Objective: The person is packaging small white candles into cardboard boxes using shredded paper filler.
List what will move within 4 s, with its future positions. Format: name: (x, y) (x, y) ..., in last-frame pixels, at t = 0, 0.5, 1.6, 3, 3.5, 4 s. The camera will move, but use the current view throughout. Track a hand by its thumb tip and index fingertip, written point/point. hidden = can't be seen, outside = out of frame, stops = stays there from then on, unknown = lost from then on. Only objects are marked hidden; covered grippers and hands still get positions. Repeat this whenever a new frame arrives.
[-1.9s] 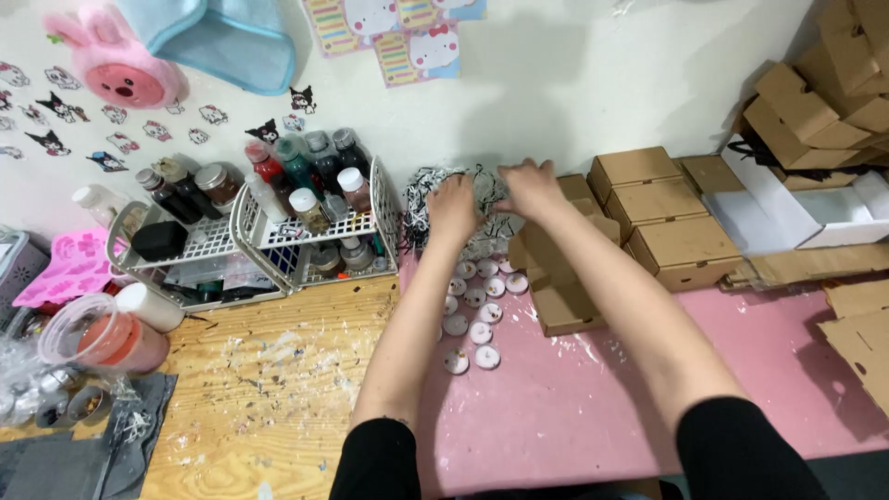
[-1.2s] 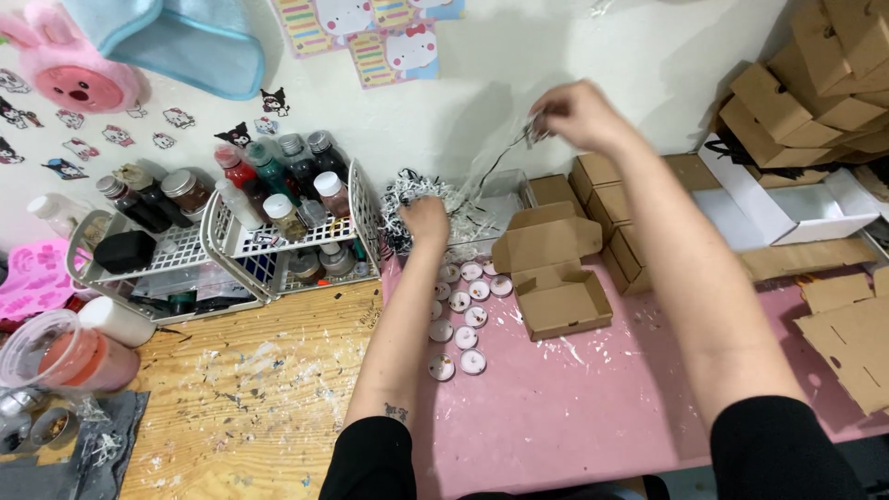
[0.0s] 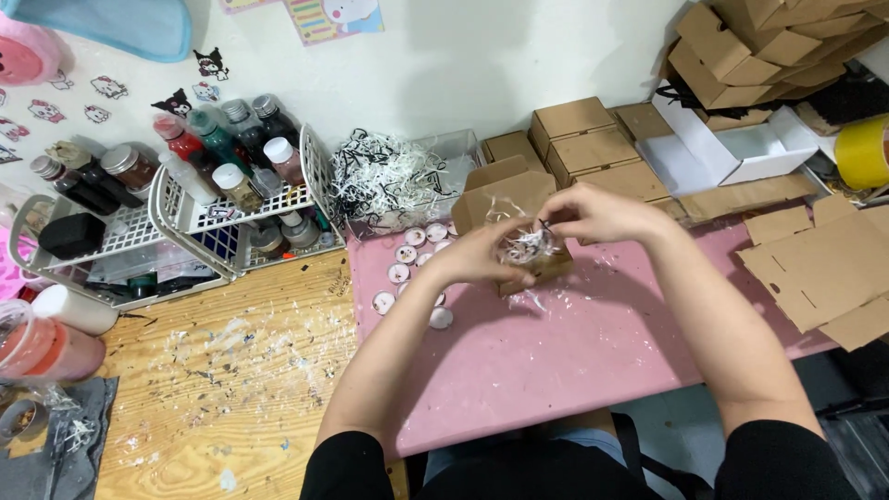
bunch of shredded paper: (528, 246) (528, 255) (525, 272) (526, 271) (504, 262) (530, 273)
left hand: (527, 282)/(530, 220) (510, 261)/(515, 239) (481, 249)/(492, 243) (499, 291)/(510, 265) (513, 296)/(527, 273) (479, 274)/(473, 257)
right hand: (551, 236)/(536, 234) (543, 247)/(539, 229) (552, 251)/(549, 241) (541, 270)/(520, 258) (504, 257)/(502, 243) (548, 283)/(543, 257)

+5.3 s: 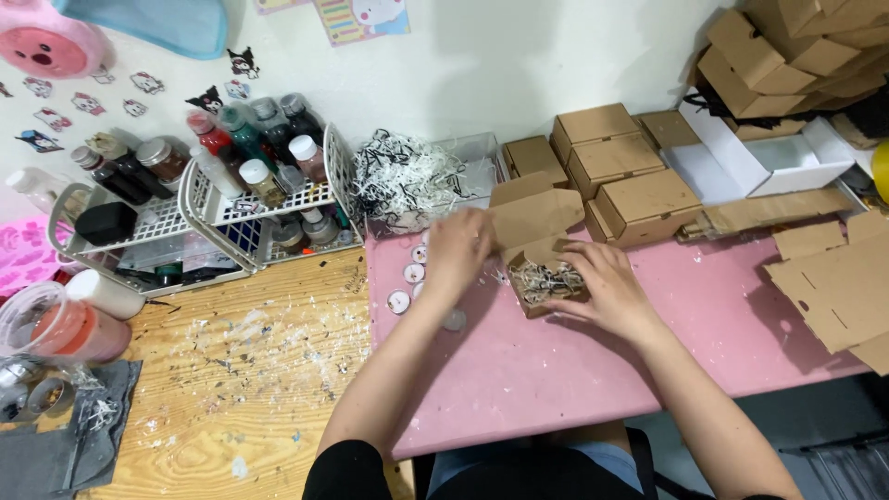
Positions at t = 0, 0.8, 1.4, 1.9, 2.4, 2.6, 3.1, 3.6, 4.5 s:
small brown cardboard box: (547, 275) (551, 273) (551, 273) (551, 273) (551, 273) (551, 273) (554, 268) (548, 258) (540, 246)
bunch of shredded paper: hidden hidden hidden (453, 168) (545, 57) (587, 152) (558, 250) (559, 252) (542, 248)
left hand: (486, 234)/(487, 218) (429, 181)/(431, 182) (431, 164)/(434, 160) (432, 177)/(432, 178) (440, 183)/(437, 166) (444, 199)/(449, 160) (542, 255)/(538, 234) (560, 287)/(563, 260) (527, 283)/(542, 268)
right hand: (549, 304)/(561, 254) (479, 133)/(477, 128) (502, 148)/(497, 146) (465, 174)/(465, 168) (563, 62)/(563, 53) (623, 168)/(615, 157) (560, 243)/(554, 236) (573, 267)/(562, 245) (559, 290)/(564, 254)

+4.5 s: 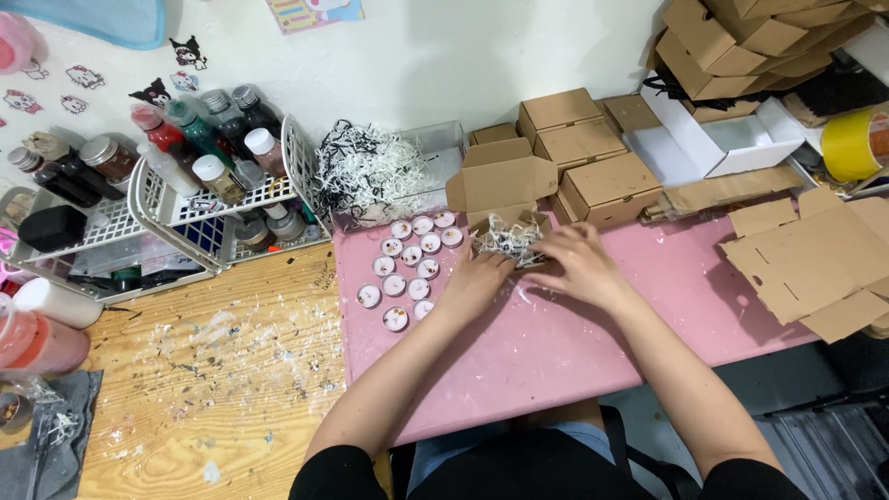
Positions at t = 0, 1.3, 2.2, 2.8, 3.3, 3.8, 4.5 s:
small brown cardboard box: (508, 239) (525, 257) (530, 250) (512, 267) stops
bunch of shredded paper: (508, 242) (535, 257) (536, 252) (513, 271) stops
clear plastic bag: hidden hidden (660, 156) (505, 242) (514, 245) stops
left hand: (496, 277)/(510, 261) (520, 293)/(522, 252) (525, 291)/(524, 253) (490, 238)/(497, 225) (498, 249)/(502, 242) (498, 249)/(494, 243) (505, 263)/(500, 253)
right hand: (527, 283)/(531, 247) (648, 184)/(648, 175) (661, 162)/(663, 155) (501, 258)/(506, 246) (531, 247)/(534, 224) (524, 256)/(534, 220) (529, 260)/(531, 247)

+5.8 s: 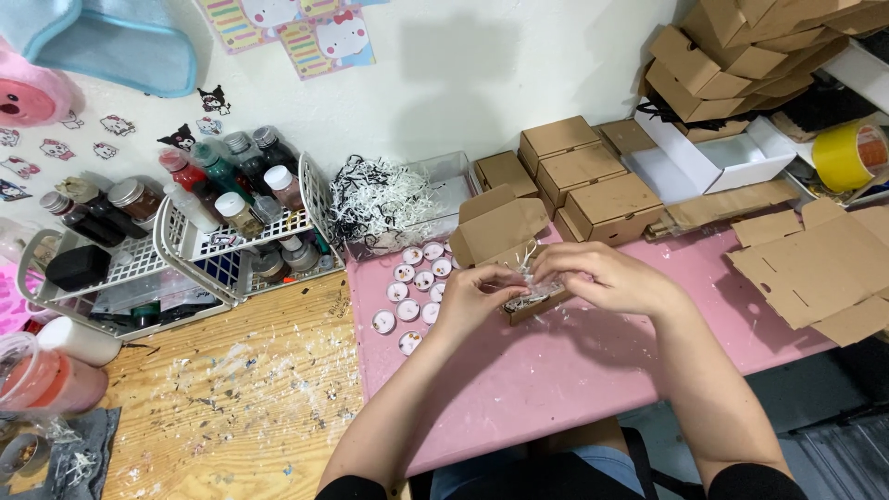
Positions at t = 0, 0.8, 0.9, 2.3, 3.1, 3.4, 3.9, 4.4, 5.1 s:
clear plastic bag: (528, 275) (512, 276) (502, 277) (485, 278) (490, 284) (485, 286) (487, 285) (506, 273) (517, 244)
small white tealight candle: (440, 336) (440, 336) (440, 336) (519, 242) (512, 230) (510, 236) (503, 252) (510, 267) (518, 251)
left hand: (519, 291)/(518, 279) (513, 279)/(514, 244) (505, 271)/(499, 250) (488, 264)/(489, 251) (492, 261)/(498, 253) (493, 259)/(498, 255) (492, 250)/(494, 248) (503, 254)/(500, 244) (501, 231)/(500, 217)
right hand: (564, 281)/(537, 280) (523, 281)/(520, 269) (516, 271)/(513, 259) (523, 266)/(530, 215) (524, 247)/(512, 212) (525, 249)/(509, 219) (522, 248)/(513, 226) (529, 255)/(522, 224) (536, 231)/(540, 191)

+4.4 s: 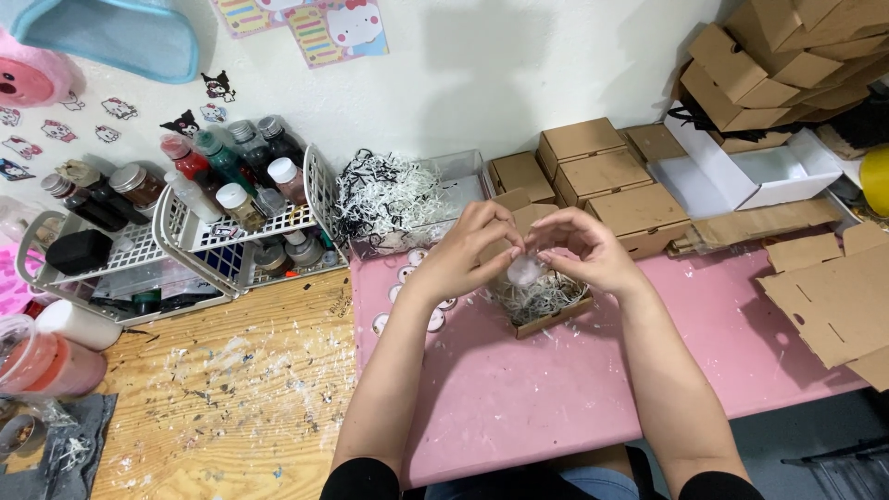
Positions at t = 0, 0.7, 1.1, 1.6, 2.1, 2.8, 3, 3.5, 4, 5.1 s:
small brown cardboard box: (543, 299) (543, 299) (543, 299) (543, 299) (543, 299) (532, 291) (529, 293) (527, 294) (532, 289) (542, 266)
clear plastic bag: (518, 278) (535, 252) (525, 234) (541, 241) (548, 288) (534, 294) (529, 302) (539, 275) stops
small white tealight candle: (524, 271) (534, 257) (531, 237) (553, 244) (552, 289) (535, 295) stops
left hand: (517, 257)/(514, 247) (515, 233)/(515, 218) (499, 222)/(498, 220) (508, 252)/(500, 233) (531, 295)/(517, 258) (509, 334)/(513, 305) (511, 333)/(513, 301) (522, 325)/(471, 268) (530, 330)/(484, 263) (532, 300)/(482, 235)
right hand: (543, 259)/(538, 226) (552, 235)/(559, 192) (551, 233)/(544, 217) (567, 242)/(564, 214) (556, 280)/(548, 261) (559, 311)/(560, 301) (555, 315)/(550, 293) (565, 276)/(575, 247) (580, 264)/(574, 258) (601, 255)/(608, 228)

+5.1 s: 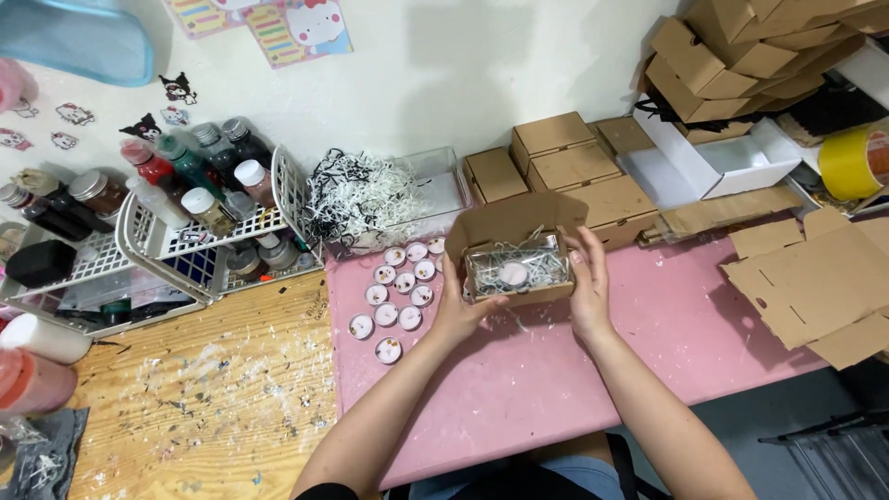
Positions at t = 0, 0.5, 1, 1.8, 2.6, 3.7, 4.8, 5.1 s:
small brown cardboard box: (517, 268) (518, 269) (517, 266) (520, 263) (520, 264) (510, 260) (534, 252) (532, 233)
left hand: (509, 302)/(458, 239) (506, 303)/(467, 240) (499, 294)/(470, 244) (504, 295)/(469, 237) (494, 290)/(475, 254) (478, 277)/(470, 238) (516, 302)/(519, 268) (536, 296)/(521, 255)
right hand: (575, 255)/(582, 228) (568, 268)/(561, 250) (567, 269)/(564, 250) (573, 257)/(567, 226) (577, 264)/(557, 231) (545, 273)/(538, 260) (520, 292)/(555, 255) (530, 301)/(541, 251)

